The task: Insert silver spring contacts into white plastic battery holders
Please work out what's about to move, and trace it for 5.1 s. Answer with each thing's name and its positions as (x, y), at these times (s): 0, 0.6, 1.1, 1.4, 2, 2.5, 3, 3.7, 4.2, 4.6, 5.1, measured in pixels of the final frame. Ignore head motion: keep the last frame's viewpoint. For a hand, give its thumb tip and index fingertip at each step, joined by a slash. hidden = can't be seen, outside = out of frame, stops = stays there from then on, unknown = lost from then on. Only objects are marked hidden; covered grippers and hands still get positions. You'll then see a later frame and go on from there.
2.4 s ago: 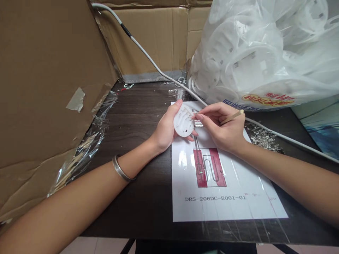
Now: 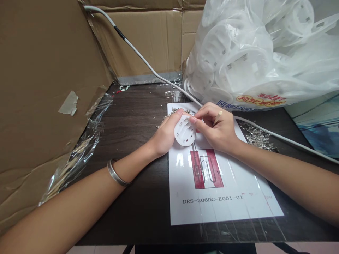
round white plastic battery holder: (185, 131) (185, 131) (185, 131) (185, 131) (186, 132) (185, 131) (185, 135) (184, 135) (185, 138) stops
thin wooden stick: (219, 116) (219, 116) (220, 117) (216, 117) (214, 117) (215, 116) (204, 118) (203, 120) (202, 122) stops
small silver spring contact: (188, 120) (188, 120) (189, 119) (187, 120) (187, 121) (189, 119) (189, 122) (189, 124) (189, 127) stops
left hand: (186, 107)/(196, 127) (185, 106)/(193, 128) (184, 106)/(197, 126) (184, 107)/(197, 127) (185, 108)/(197, 127) (183, 107)/(197, 127) (184, 111)/(189, 127) (185, 112)/(192, 127) (186, 113)/(190, 129) (187, 116)/(190, 132) (188, 115)/(190, 131)
right hand: (189, 119)/(194, 125) (190, 119)/(193, 123) (190, 118)/(194, 123) (188, 119)/(193, 123) (188, 120)/(194, 124) (188, 119)/(192, 121) (188, 119)/(199, 127) (190, 123)/(201, 130) (188, 127)/(202, 133) (188, 133)/(204, 134) (188, 129)/(203, 135)

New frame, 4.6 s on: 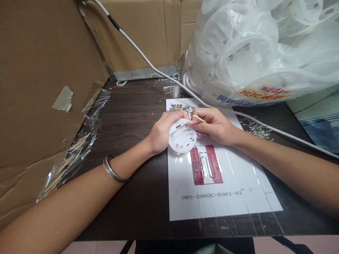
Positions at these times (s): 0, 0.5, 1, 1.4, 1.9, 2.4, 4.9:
thin wooden stick: (200, 119) (200, 119) (233, 112) (240, 109) (236, 108) (232, 109) hidden
small silver spring contact: (187, 125) (187, 124) (187, 118) stops
left hand: (186, 111)/(189, 128) (187, 110)/(189, 127) (177, 91)/(188, 123) (183, 107)/(188, 124) (184, 110)/(187, 124) (182, 110)/(184, 125) (183, 106)/(187, 124)
right hand: (186, 129)/(204, 130) (186, 125)/(202, 131) (218, 96)/(202, 116) (206, 108)/(205, 116) (204, 112)/(202, 121) (198, 114)/(199, 122) unknown

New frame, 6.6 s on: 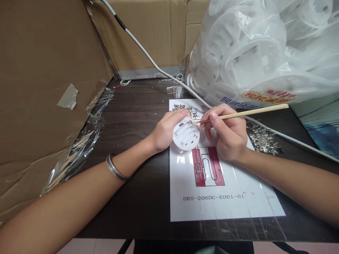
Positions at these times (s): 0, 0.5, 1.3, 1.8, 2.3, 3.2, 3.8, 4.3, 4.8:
left hand: (189, 109)/(189, 127) (190, 109)/(189, 127) (189, 109)/(189, 127) (189, 108)/(188, 127) (189, 108)/(188, 127) (193, 119)/(186, 127) (192, 122)/(189, 128) (193, 124)/(187, 129) (188, 114)/(181, 127)
right hand: (211, 113)/(204, 125) (211, 113)/(205, 125) (205, 113)/(200, 126) (210, 111)/(203, 124) (210, 111)/(204, 124) (200, 116)/(200, 128) (197, 118)/(198, 130) (198, 119)/(198, 133) (206, 116)/(201, 123)

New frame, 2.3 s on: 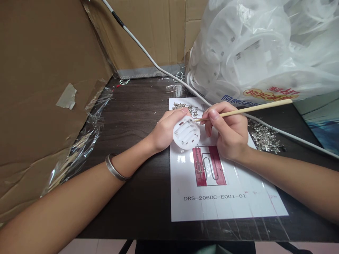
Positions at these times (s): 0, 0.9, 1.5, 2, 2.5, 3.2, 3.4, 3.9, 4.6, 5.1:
thin wooden stick: (243, 111) (239, 113) (239, 112) (239, 111) (240, 114) (239, 113) (237, 113) (238, 113) (235, 112) (233, 113)
left hand: (189, 107)/(189, 126) (193, 118)/(186, 126) (193, 121)/(189, 127) (193, 123)/(188, 128) (188, 113)/(181, 127) (190, 116)/(184, 128) (189, 116)/(183, 128) (190, 116)/(184, 128) (189, 118)/(183, 130) (189, 119)/(185, 131)
right hand: (211, 110)/(205, 123) (200, 115)/(200, 127) (198, 117)/(198, 129) (199, 118)/(199, 132) (207, 115)/(202, 121) (205, 114)/(201, 124) (203, 115)/(200, 124) (205, 113)/(201, 123) (197, 116)/(197, 128) (195, 119)/(197, 130)

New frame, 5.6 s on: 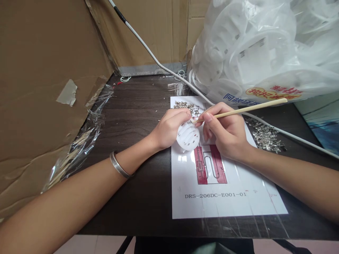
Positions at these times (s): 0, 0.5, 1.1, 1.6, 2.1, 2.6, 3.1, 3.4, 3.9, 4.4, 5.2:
right hand: (203, 114)/(201, 127) (205, 115)/(203, 123) (200, 116)/(201, 125) (201, 116)/(201, 126) (202, 115)/(202, 125) (199, 115)/(200, 126) (197, 118)/(197, 129) (197, 117)/(197, 129) (201, 115)/(201, 126) (201, 115)/(201, 127) (197, 117)/(197, 130)

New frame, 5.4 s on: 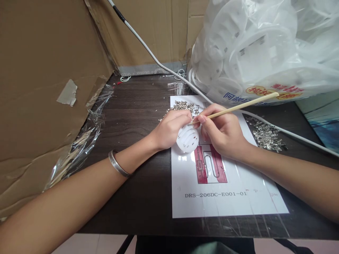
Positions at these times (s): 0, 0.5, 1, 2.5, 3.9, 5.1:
round white plastic battery holder: (188, 136) (188, 135) (188, 134) (204, 124) (204, 122) (188, 123)
thin wooden stick: (236, 108) (240, 108) (241, 110) (233, 116) (234, 116) (233, 109)
left hand: (194, 118)/(186, 129) (192, 115)/(184, 127) (192, 114)/(183, 126) (208, 141)/(209, 116) (210, 130)/(205, 116) (185, 95)/(197, 128)
right hand: (197, 116)/(198, 129) (202, 115)/(203, 125) (199, 116)/(200, 127) (205, 105)/(210, 109) (204, 105)/(210, 110) (198, 113)/(205, 117)

